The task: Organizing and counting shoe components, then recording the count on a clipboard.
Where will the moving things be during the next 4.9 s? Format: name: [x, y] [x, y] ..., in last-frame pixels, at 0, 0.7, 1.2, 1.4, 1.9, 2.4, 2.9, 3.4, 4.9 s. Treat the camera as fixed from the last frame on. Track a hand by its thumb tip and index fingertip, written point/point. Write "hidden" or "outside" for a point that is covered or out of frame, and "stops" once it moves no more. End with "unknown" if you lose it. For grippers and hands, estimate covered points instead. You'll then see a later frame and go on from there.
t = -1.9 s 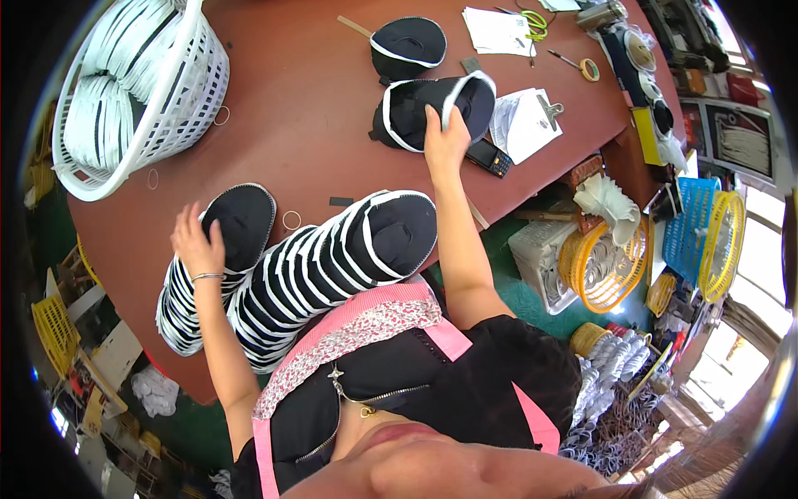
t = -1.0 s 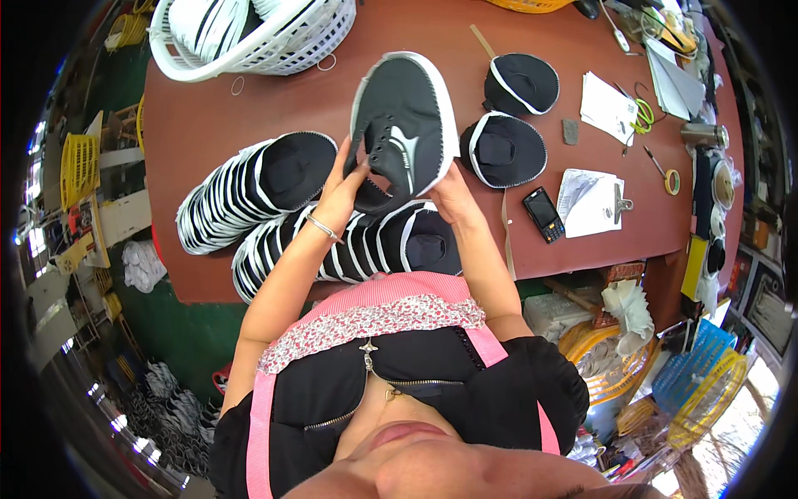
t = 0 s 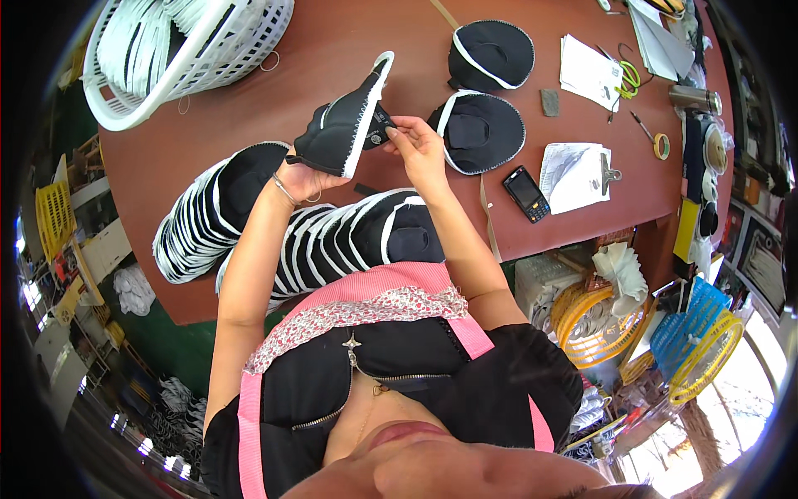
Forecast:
black shoe upper with white trim: [347, 125] [310, 92] [310, 92] [310, 92] [310, 92] [310, 92] [310, 92] [310, 92] hidden
black shoe upper with white trim: [480, 131] [426, 118] [404, 129] [416, 139] [405, 131] [409, 96] [407, 43] stops
black shoe upper with white trim: [491, 55] [491, 55] [491, 55] [491, 55] [491, 55] [488, 47] [401, 121] [359, 110] [313, 153]
left hand: [312, 129]/[348, 136] [373, 152]/[355, 113] [370, 170]/[365, 146] [379, 173]/[373, 149] [377, 155]/[371, 144] [390, 118]/[355, 99] [367, 161]/[387, 140] [353, 170]/[348, 146] [283, 199]/[267, 180]
right hand: [390, 130]/[389, 120] [434, 164]/[441, 126] [439, 169]/[415, 162] [424, 170]/[411, 158] [413, 156]/[412, 145] [462, 43]/[475, 40] [399, 139]/[413, 105] [453, 122]/[442, 111] [296, 208]/[284, 187]

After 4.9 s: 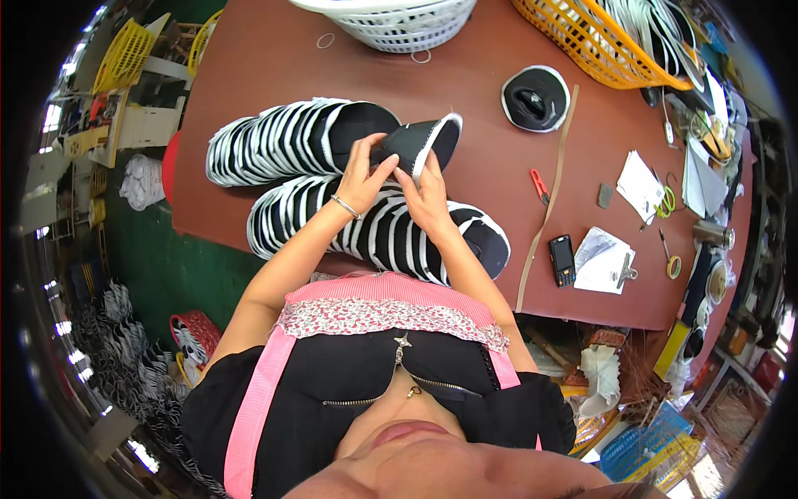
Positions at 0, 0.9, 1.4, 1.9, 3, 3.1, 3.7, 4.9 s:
long stack of nested shoe uppers: [374, 227] [355, 215] [361, 214] [325, 217] [304, 211] [305, 209] [306, 208] [295, 206]
black shoe upper with white trim: hidden hidden hidden hidden [416, 213] [414, 208] [386, 206] [483, 225]
left hand: [390, 159]/[382, 138] [267, 210]/[280, 221] [267, 203]/[286, 204] [243, 206]/[249, 217] [287, 205]/[290, 186] [350, 232]/[357, 207] [347, 230]/[354, 205] [334, 215]/[347, 197]
right hand: [397, 172]/[399, 150] [486, 196]/[510, 208] [412, 229]/[428, 223] [356, 257]/[378, 230] [371, 186]/[377, 197] [379, 199]/[380, 200] [411, 214]/[406, 209] [348, 230]/[361, 212]

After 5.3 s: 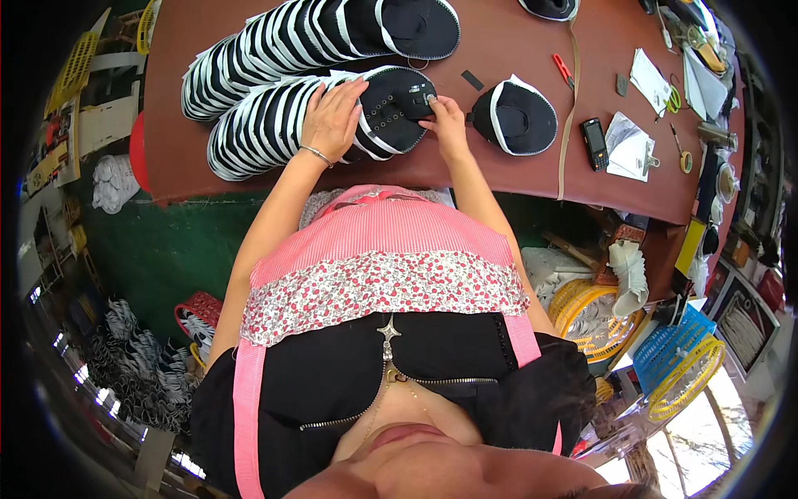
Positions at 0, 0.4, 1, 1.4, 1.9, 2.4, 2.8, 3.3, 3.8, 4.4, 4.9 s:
black shoe upper with white trim: [397, 110] [410, 92] [526, 118] stops
black shoe upper with white trim: hidden hidden [419, 123] [425, 124] [609, 97] [523, 113] stops
black shoe upper with white trim: hidden hidden hidden hidden [370, 117] [374, 114] [375, 110] [518, 60] [518, 102] stops
black shoe upper with white trim: hidden hidden hidden hidden hidden hidden hidden [358, 115] [358, 115] [366, 112] [480, 47]
left hand: [355, 107]/[364, 83] [348, 100]/[359, 78] [364, 109]/[367, 102] [368, 110]/[371, 104] [334, 100]/[332, 79] [342, 103]/[335, 82] [342, 100]/[336, 80] [334, 99]/[332, 82] [328, 101]/[333, 82] [332, 99]/[339, 82] [324, 96]/[327, 80]
right hand: [431, 97]/[429, 98] [401, 132]/[406, 117] [417, 144]/[424, 119] [452, 110]/[456, 104] [539, 107]/[544, 106] [349, 132]/[368, 103] [412, 114]/[411, 106] [500, 110]/[502, 99] [422, 104]/[435, 92] [407, 111]/[404, 109] [495, 93]/[493, 78]

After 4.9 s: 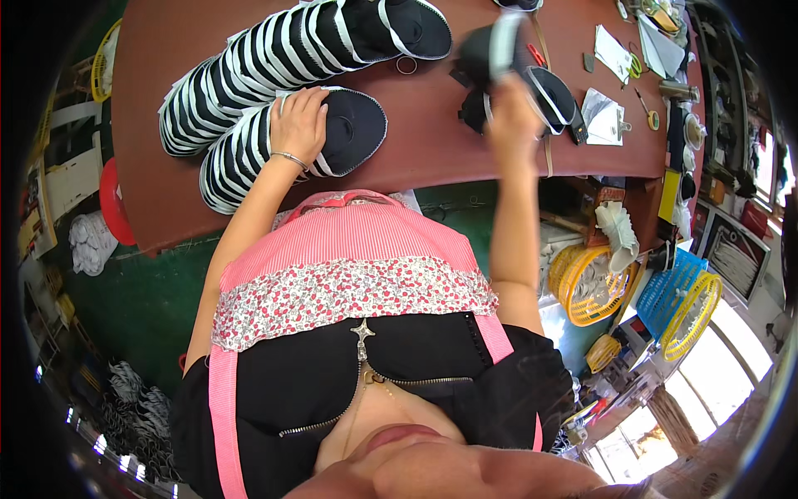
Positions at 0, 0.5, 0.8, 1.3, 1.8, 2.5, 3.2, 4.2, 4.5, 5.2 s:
black shoe upper with white trim: [494, 52] [556, 101] stops
black shoe upper with white trim: [353, 130] [353, 130] [352, 128] [366, 123] [570, 103] [560, 95] stops
black shoe upper with white trim: hidden hidden hidden hidden [349, 125] [353, 119] [422, 96] [416, 108] stops
black shoe upper with white trim: hidden hidden hidden hidden hidden hidden [333, 126] [330, 122] [480, 75] [434, 94]
left hand: [323, 108]/[325, 92] [322, 113]/[329, 93] [315, 111]/[324, 92] [320, 106]/[327, 90] [313, 107]/[319, 91] [309, 115]/[323, 95] [301, 117]/[303, 96] [294, 113]/[302, 93] [282, 120]/[279, 96] [280, 119]/[278, 103]
right hand: [499, 92]/[496, 79] [384, 122]/[400, 105] [372, 121]/[370, 117] [336, 150]/[345, 130] [566, 106]/[569, 91] [362, 117]/[364, 114] [383, 131]/[388, 117] [316, 160]/[315, 146] [433, 121]/[429, 103] [350, 118]/[346, 114]

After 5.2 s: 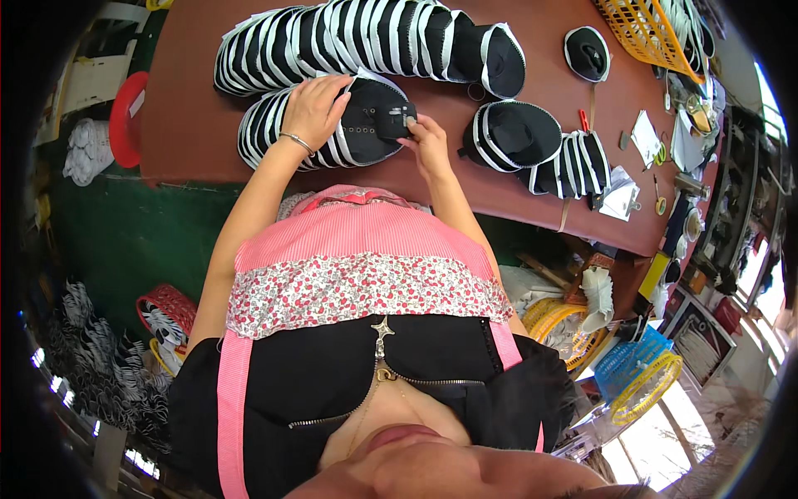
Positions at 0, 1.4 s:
black shoe upper with white trim: [377, 120] [534, 126]
left hand: [348, 96]/[351, 80] [346, 114]/[358, 102]
right hand: [407, 120]/[403, 115] [443, 118]/[445, 107]

